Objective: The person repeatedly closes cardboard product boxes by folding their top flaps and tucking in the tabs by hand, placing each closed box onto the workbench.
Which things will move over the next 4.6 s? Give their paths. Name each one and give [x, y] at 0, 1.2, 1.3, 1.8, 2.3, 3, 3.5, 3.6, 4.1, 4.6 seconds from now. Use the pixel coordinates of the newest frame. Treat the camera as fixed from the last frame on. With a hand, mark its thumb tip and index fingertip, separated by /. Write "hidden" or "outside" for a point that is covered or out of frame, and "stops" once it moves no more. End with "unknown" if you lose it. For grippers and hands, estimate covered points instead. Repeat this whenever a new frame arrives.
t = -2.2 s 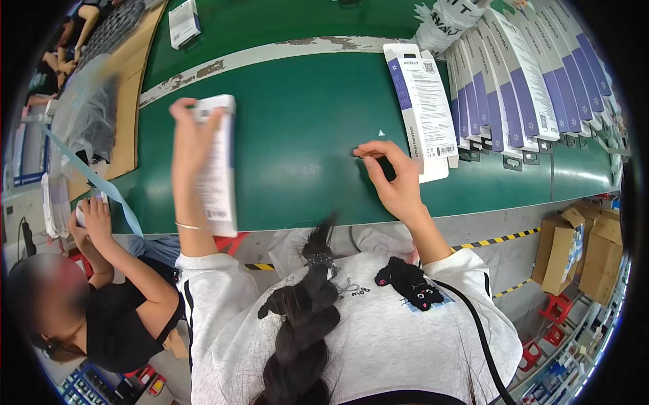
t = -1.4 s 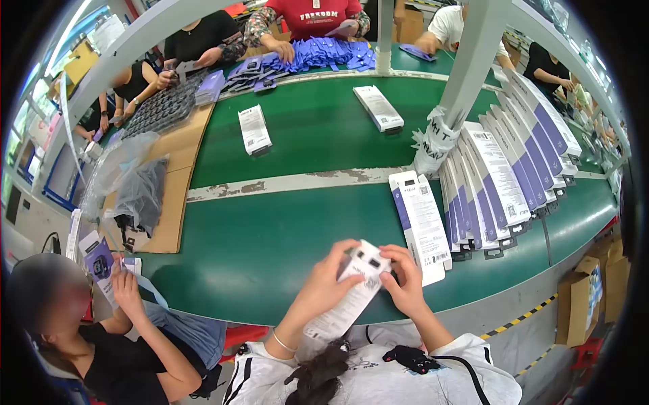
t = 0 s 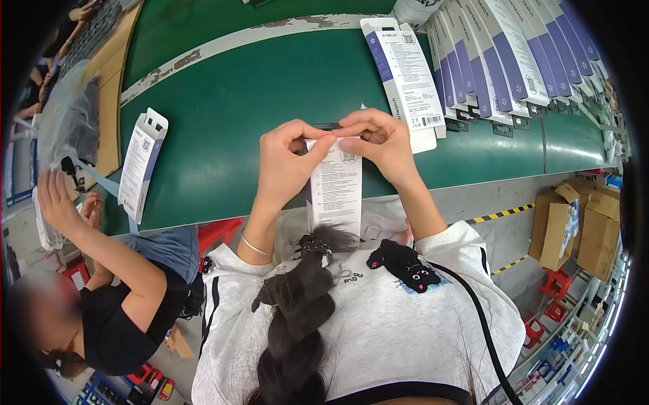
white and purple product box: [335, 190] [292, 141] [227, 82] [164, 13] [164, 13] [164, 13] hidden hidden hidden hidden
white and purple product box: [142, 167] [142, 167] [142, 167] [149, 158] [304, 154] [328, 176] [335, 183] [334, 187] [329, 186] [324, 192]
left hand: [328, 138]/[326, 137] [269, 107]/[259, 82] [178, 57]/[166, 47] [141, 151]/[137, 126] [309, 122]/[283, 80] [319, 140]/[302, 118] [325, 135]/[325, 130] [326, 142]/[329, 132] [320, 133]/[320, 132] [313, 158]/[315, 139]
right hand: [343, 144]/[342, 123] [372, 119]/[367, 111] [375, 120]/[369, 112] [366, 121]/[360, 115] [354, 130]/[352, 101] [351, 137]/[335, 127] [355, 137]/[349, 120] [349, 142]/[348, 125] [338, 133]/[341, 123] [337, 162]/[332, 134]

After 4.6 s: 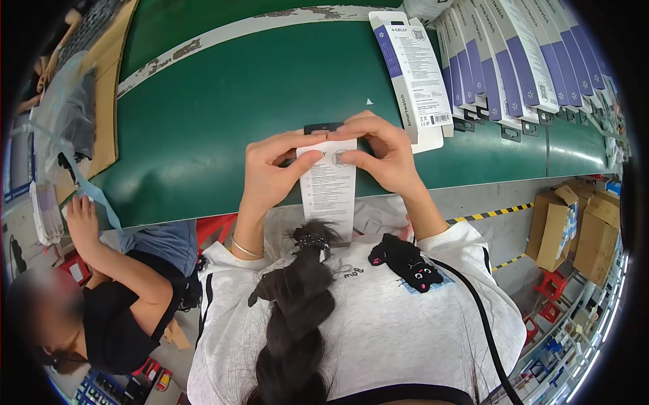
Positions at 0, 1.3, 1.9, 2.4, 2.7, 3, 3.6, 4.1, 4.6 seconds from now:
white and purple product box: [329, 189] [331, 181] [330, 180] [331, 179] [330, 179] [331, 178] [331, 178] [219, 30] [113, 9]
left hand: [318, 155]/[320, 135] [322, 155]/[323, 129] [320, 154]/[323, 127] [320, 154]/[323, 126] [321, 154]/[322, 126] [321, 154]/[322, 126] [321, 155]/[322, 125] [159, 51]/[139, 52] unknown
right hand: [343, 160]/[339, 131] [352, 135]/[345, 124] [352, 133]/[344, 121] unknown

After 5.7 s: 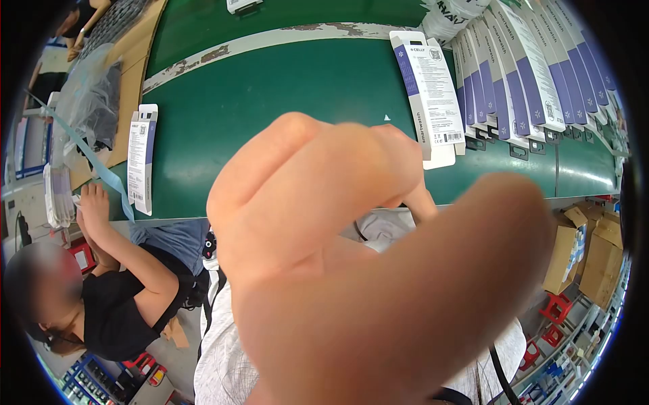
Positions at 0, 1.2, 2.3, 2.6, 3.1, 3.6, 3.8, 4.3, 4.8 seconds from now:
white and purple product box: [142, 160] [171, 147] [333, 163] [354, 174] [354, 187] [356, 196] [357, 195] [356, 202] [366, 175]
white and purple product box: hidden [148, 141] [357, 79] stops
left hand: [441, 271]/[462, 156] [155, 110]/[152, 98] [340, 159]/[287, 98] [359, 166]/[328, 103] [340, 133]/[340, 120] [344, 138]/[345, 135] [342, 147]/[344, 140] [345, 166]/[346, 150] [338, 130]/[340, 104]

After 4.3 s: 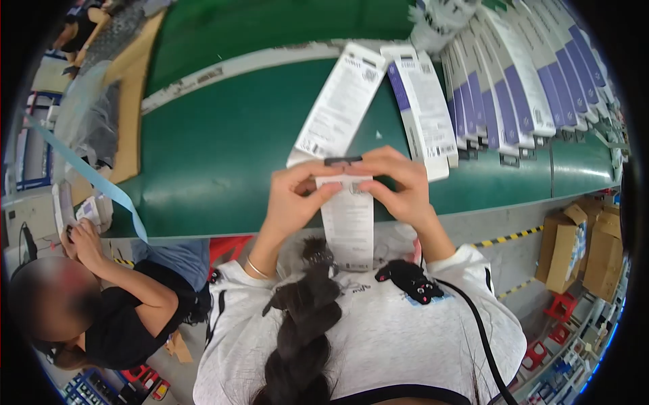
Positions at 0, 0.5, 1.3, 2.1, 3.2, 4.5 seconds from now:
white and purple product box: [348, 221] [359, 196] [302, 73] outside stops
white and purple product box: [339, 106] [339, 106] [339, 106] [344, 111] [350, 206] [351, 214]
left hand: [337, 185]/[338, 169] [330, 151]/[331, 125] [254, 70]/[285, 38] [345, 58]/[317, 29] [341, 159]/[334, 141] [340, 179]/[340, 165]
right hand: [361, 187]/[357, 168] [412, 150]/[406, 145] [405, 147]/[399, 141] [394, 141]/[389, 136] [377, 161]/[377, 136] [365, 182]/[362, 161]

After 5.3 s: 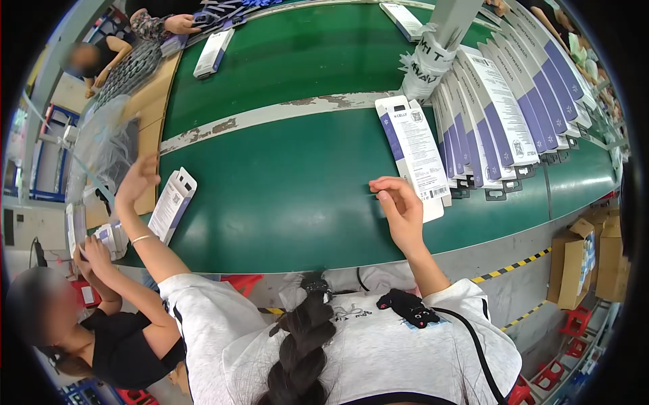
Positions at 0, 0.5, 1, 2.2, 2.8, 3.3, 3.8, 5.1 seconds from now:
white and purple product box: [171, 208] [305, 222] [348, 245] [352, 253] [350, 255] [335, 240] [207, 63] hidden
white and purple product box: hidden hidden hidden hidden [181, 206] [181, 206] [181, 206] [340, 243]
left hand: [157, 171]/[154, 151] [303, 194]/[276, 162] [348, 215]/[346, 206] [349, 210]/[347, 206] [346, 226]/[343, 215] [315, 195]/[314, 188] [154, 138]/[144, 128] [346, 213]/[340, 204]
right hand: [381, 194]/[377, 187] [363, 203]/[362, 181] [361, 214]/[354, 191] [362, 209]/[362, 187] [362, 223]/[360, 206] [359, 218]/[359, 189] [377, 199]/[379, 183] [367, 206]/[358, 189]

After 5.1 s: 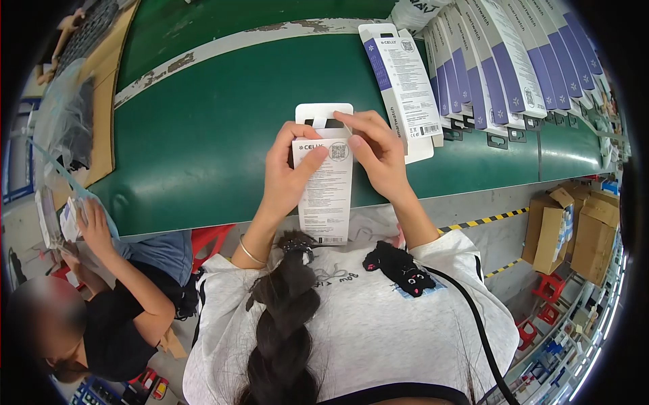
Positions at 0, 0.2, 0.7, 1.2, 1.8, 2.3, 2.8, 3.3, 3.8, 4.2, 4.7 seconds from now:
white and purple product box: [323, 185] [324, 184] [333, 192] [330, 199] [331, 199] [327, 209] [170, 10] stops
white and purple product box: hidden hidden hidden hidden [122, 169] [122, 169] [122, 169] [158, 176] [326, 181] [326, 189] [327, 193]
left hand: [324, 148]/[316, 137] [325, 144]/[318, 134] [324, 144]/[315, 135] [321, 145]/[318, 141] [324, 163]/[317, 147] [315, 173]/[312, 155] [108, 66]/[103, 61] [155, 118]/[145, 105] [313, 130]/[294, 106] [323, 151]/[295, 122] [314, 148]/[305, 129]
right hand: [350, 139]/[338, 119] [350, 140]/[336, 123] [349, 142]/[345, 115] [339, 145]/[345, 128] [340, 155]/[345, 136] [338, 164]/[335, 145] [362, 131]/[358, 117] [342, 141]/[335, 132] [345, 146]/[348, 112] [345, 154]/[339, 130] [346, 152]/[338, 138]

